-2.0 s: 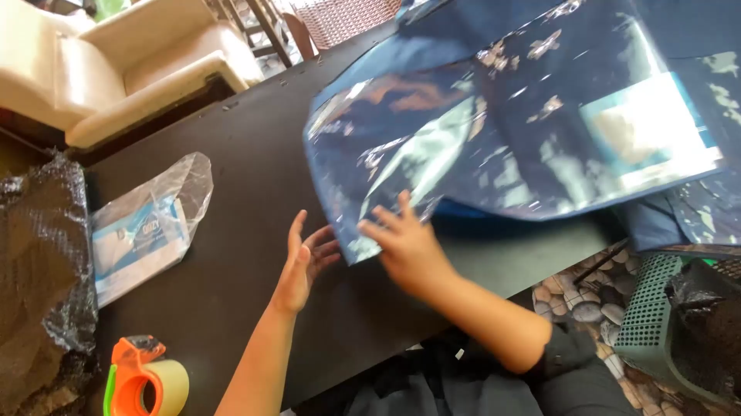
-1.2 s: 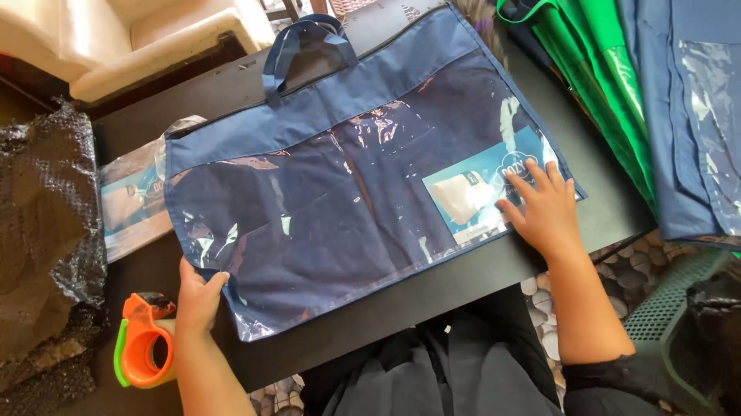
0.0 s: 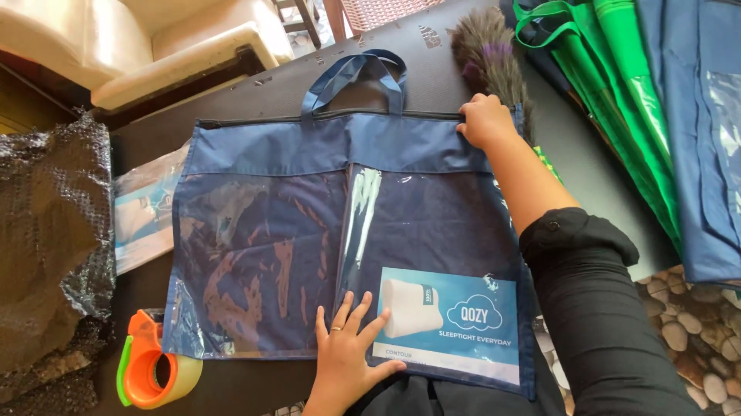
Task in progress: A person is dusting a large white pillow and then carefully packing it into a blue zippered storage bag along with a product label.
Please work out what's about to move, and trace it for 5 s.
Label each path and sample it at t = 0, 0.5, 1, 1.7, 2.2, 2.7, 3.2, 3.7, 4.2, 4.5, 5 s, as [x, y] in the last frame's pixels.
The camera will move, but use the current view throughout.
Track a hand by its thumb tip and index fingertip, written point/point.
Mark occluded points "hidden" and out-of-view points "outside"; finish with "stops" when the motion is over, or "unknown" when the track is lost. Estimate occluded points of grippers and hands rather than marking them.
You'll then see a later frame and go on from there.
blue zippered storage bag with clear window: [351, 237] [367, 236] [342, 204] [329, 222] [330, 219] [329, 215] [383, 167] [377, 196] [385, 195] [383, 194] [390, 196]
feather duster with green handle: [500, 79] [500, 79] [500, 79] [508, 91] [702, 33] [731, 100] stops
left hand: [406, 364]/[388, 313] [398, 376]/[401, 333] [299, 254]/[280, 222] [321, 366]/[336, 326] [366, 277]/[340, 232] [385, 279]/[358, 226] [388, 254]/[386, 201] [588, 240]/[601, 203] [568, 228]/[567, 225] [556, 238]/[549, 232] [452, 276]/[447, 274]
right hand: [457, 127]/[461, 112] [492, 92]/[491, 85] [472, 322]/[472, 324] [504, 135]/[520, 103] [696, 90]/[690, 62] [459, 114]/[473, 98] [583, 203]/[610, 200] [592, 208]/[594, 203] [597, 208]/[599, 203] [599, 206]/[601, 202] [608, 203]/[607, 205]

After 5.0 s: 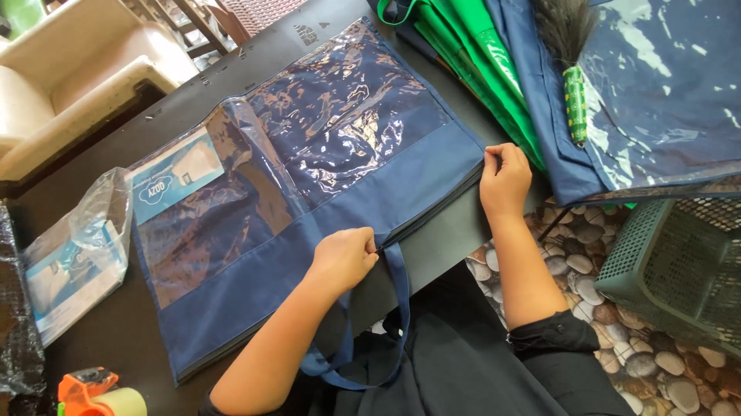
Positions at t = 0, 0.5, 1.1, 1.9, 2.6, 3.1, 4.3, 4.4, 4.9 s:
blue zippered storage bag with clear window: [289, 196] [291, 196] [292, 198] [288, 197] [321, 176] [318, 179] [314, 178] [316, 173] [308, 176]
blue Qozy product label card: [176, 174] [176, 174] [176, 174] [176, 174] [176, 174] [176, 174] [221, 228] [259, 303] [278, 278]
left hand: [370, 257]/[364, 256] [367, 253]/[368, 265] [291, 303]/[304, 303] [276, 319]/[280, 323] [209, 367]/[220, 365] [268, 299]/[262, 301] [230, 264]/[231, 238] [236, 263]/[237, 241] [273, 261]/[257, 248]
right hand: [490, 152]/[489, 154] [375, 239]/[382, 235] [396, 201]/[403, 210] [400, 159]/[385, 145] [415, 175]/[408, 158] [339, 280]/[316, 269] [307, 297]/[296, 285] [324, 304]/[320, 307] [245, 223]/[236, 207]

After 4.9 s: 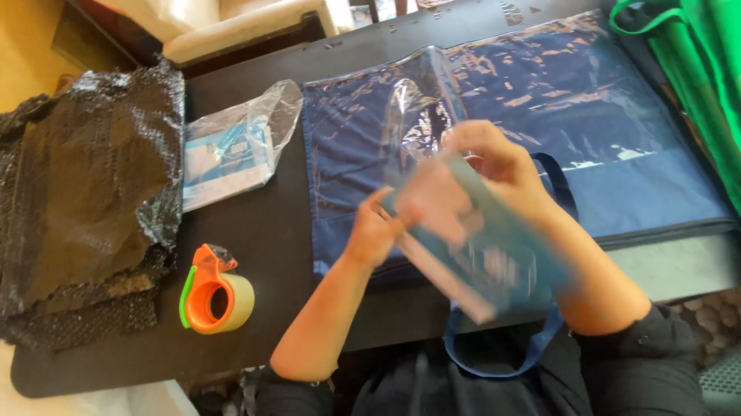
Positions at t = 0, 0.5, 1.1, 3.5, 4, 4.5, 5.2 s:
feather duster with green handle: hidden hidden hidden outside [474, 118] [422, 102] [380, 207]
blue Qozy product label card: [475, 240] [364, 118] [259, 133] hidden hidden hidden hidden
clear plastic sleeve of label cards: [237, 148] [233, 143] [242, 132] hidden [209, 214] stops
left hand: [416, 221]/[404, 203] [273, 121]/[265, 116] [295, 142]/[296, 115] unknown
right hand: [450, 175]/[448, 156] [406, 132]/[405, 117] [303, 130]/[303, 124] outside [582, 191]/[558, 176] [482, 138]/[472, 129] [486, 167]/[467, 170]

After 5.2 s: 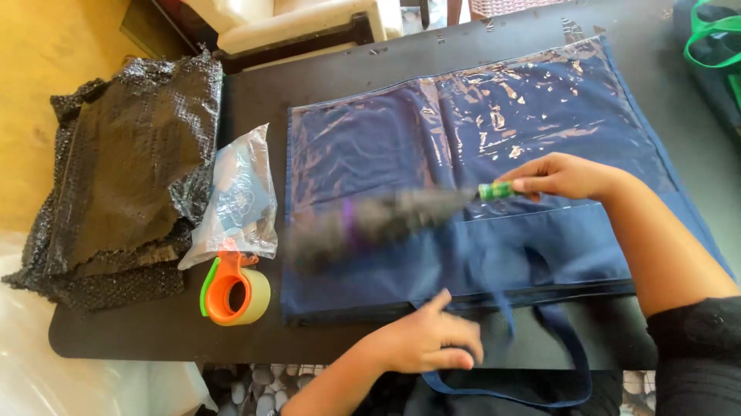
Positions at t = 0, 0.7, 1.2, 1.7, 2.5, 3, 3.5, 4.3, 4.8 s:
feather duster with green handle: [399, 216] [425, 140] [521, 134] [526, 138] [501, 169] [525, 142] [546, 123] [613, 149] [604, 152]
left hand: [470, 359]/[475, 363] [429, 323]/[424, 261] [420, 339]/[419, 256] [416, 297]/[405, 242] [389, 212]/[399, 216] [428, 228]/[434, 224] [462, 300]/[490, 280] [453, 294]/[479, 264] [461, 294]/[490, 268]
right hand: [515, 187]/[495, 187] [518, 164]/[514, 153] [633, 168]/[622, 160] [643, 173]/[632, 166] [618, 213]/[621, 198] [637, 200]/[638, 190] [655, 201]/[662, 191] [678, 229]/[696, 226] [678, 228]/[695, 223]

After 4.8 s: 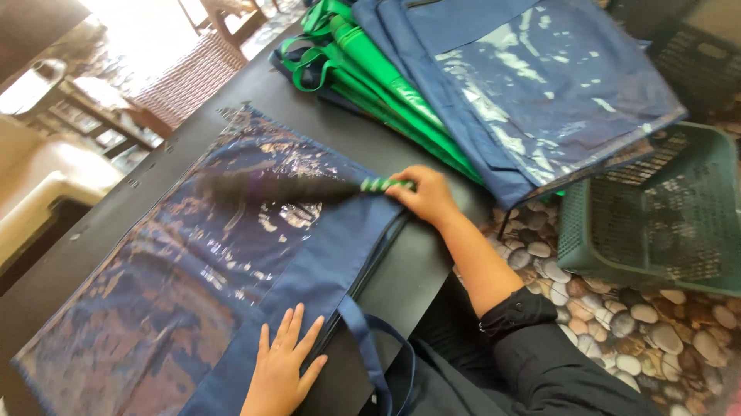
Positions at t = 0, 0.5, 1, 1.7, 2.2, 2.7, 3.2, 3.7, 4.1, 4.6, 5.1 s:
blue zippered storage bag with clear window: [208, 283] [208, 283] [208, 283] [222, 315] [208, 332] outside [194, 287] [196, 287] [209, 294] [222, 285] [222, 285]
feather duster with green handle: [301, 188] [307, 213] [305, 242] [355, 135] [355, 135] [355, 135] [355, 135] [355, 135] [355, 135] [355, 135] [306, 139]
left hand: [322, 358]/[320, 319] [387, 388]/[359, 328] [388, 389]/[378, 364] [353, 339]/[300, 300] [225, 253]/[235, 235] outside outside outside outside outside outside/[304, 393]
right hand: [389, 191]/[394, 181] [392, 195]/[393, 184] [393, 203]/[391, 194] [375, 204]/[378, 191] [294, 357]/[303, 246] [294, 249]/[268, 249] [347, 255]/[305, 241] [333, 211]/[332, 192] [400, 232]/[378, 215] [441, 170]/[431, 146] [374, 167]/[377, 170]

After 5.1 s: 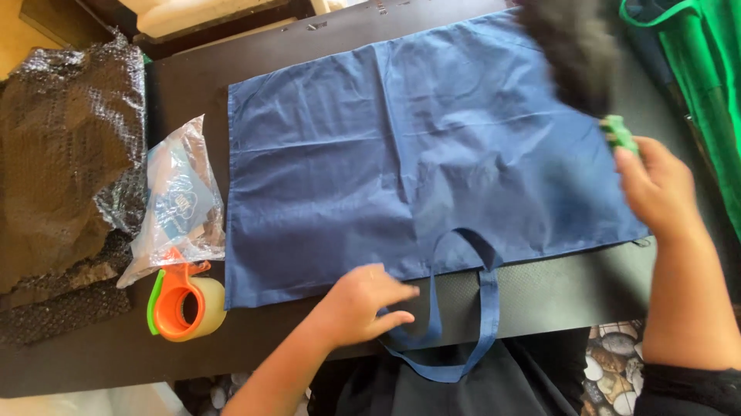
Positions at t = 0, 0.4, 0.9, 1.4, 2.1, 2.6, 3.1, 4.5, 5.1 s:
feather duster with green handle: [585, 75] [353, 209] [341, 179] [336, 132] [378, 204] [440, 104] [484, 73] [470, 123] [566, 120]
left hand: [412, 316]/[416, 295] [434, 295]/[453, 267] [428, 286]/[453, 268] [426, 286]/[452, 267] [430, 285]/[446, 265] [427, 280]/[445, 265] [427, 279]/[443, 263] [426, 279]/[440, 252] [429, 291]/[434, 281]
right hand: [623, 156]/[618, 161] [451, 181]/[439, 172] [439, 164]/[429, 152] [438, 144]/[430, 139] [489, 165]/[475, 169] [555, 133]/[539, 133] [559, 114]/[554, 115] [586, 154]/[573, 157] [646, 203]/[641, 192]

